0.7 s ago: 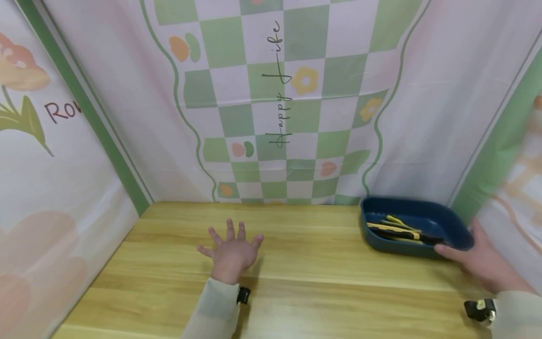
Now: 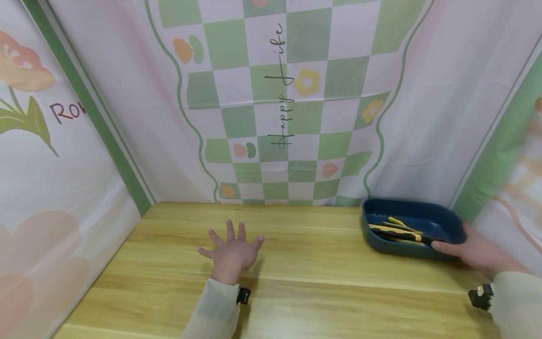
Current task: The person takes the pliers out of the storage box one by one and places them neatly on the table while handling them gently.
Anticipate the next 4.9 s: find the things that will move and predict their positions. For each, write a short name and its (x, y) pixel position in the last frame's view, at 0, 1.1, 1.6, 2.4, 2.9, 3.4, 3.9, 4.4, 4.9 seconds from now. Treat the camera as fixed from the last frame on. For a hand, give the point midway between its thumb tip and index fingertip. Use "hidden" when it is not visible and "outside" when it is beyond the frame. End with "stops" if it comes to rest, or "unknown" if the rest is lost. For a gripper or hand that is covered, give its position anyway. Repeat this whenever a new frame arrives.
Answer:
dark blue storage box: (416, 229) (398, 231) (389, 233) (375, 237) (361, 239) (342, 245) (327, 252) (322, 256) (322, 256)
right hand: (460, 229) (446, 232) (437, 233) (423, 237) (409, 241) (391, 245) (377, 252) (372, 256) (371, 255)

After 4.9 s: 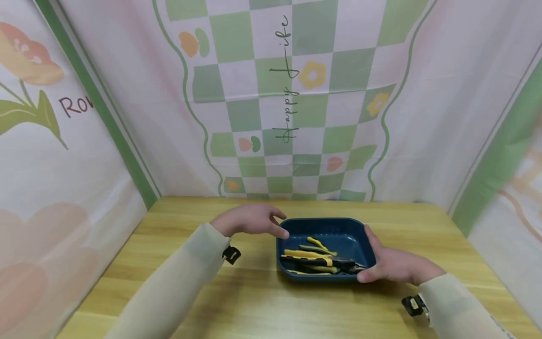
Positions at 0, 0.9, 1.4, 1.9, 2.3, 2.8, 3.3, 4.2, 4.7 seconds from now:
yellow and black pliers: (316, 259) (316, 259) (316, 259) (315, 259) (316, 259) (317, 260) (316, 250) (309, 229) (302, 224)
left hand: (300, 227) (305, 254) (302, 254) (303, 253) (304, 252) (310, 254) (306, 241) (305, 239) (301, 238)

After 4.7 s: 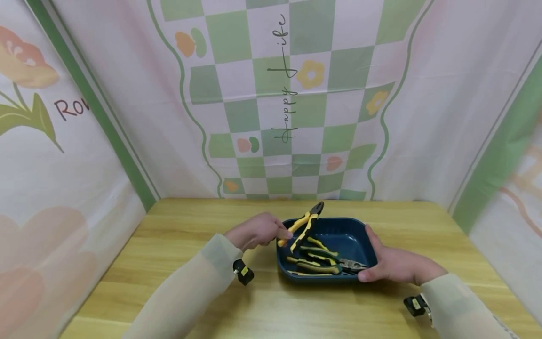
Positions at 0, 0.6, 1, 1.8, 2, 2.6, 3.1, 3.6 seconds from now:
yellow and black pliers: (302, 225) (292, 229) (270, 233) (248, 248) (248, 248) (251, 250) (251, 250) (243, 250)
left hand: (301, 239) (292, 244) (272, 248) (251, 261) (252, 262) (262, 257) (265, 263) (257, 264)

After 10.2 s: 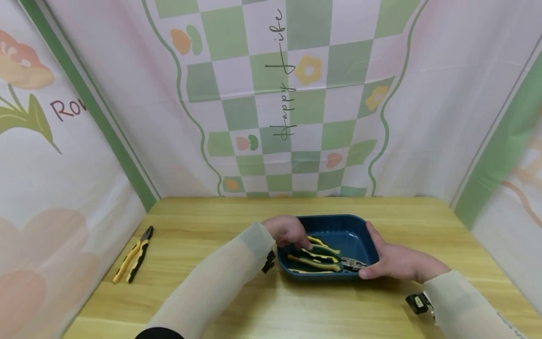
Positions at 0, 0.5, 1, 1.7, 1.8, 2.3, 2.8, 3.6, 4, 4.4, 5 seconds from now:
green and yellow pliers: (330, 260) (331, 260) (331, 260) (332, 257) (333, 252) (325, 240) (303, 212) (257, 215) (251, 228) (253, 233) (254, 234)
left hand: (322, 247) (319, 248) (323, 252) (323, 248) (322, 246) (314, 237) (297, 221) (258, 228) (251, 239) (254, 248) (269, 235)

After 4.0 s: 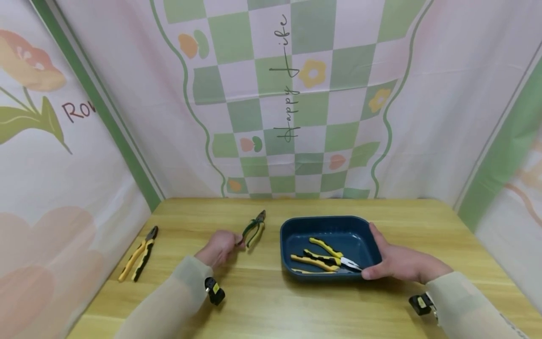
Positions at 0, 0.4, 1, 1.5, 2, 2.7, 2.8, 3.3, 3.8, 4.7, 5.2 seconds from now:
green and yellow pliers: (254, 229) (256, 234) (258, 234) (256, 236) (242, 240) (202, 246) (195, 247) (176, 248) (165, 248) (162, 248) hidden
left hand: (255, 239) (257, 248) (272, 235) (272, 244) (257, 251) (215, 258) (208, 259) (190, 260) (176, 258) (178, 253) (205, 228)

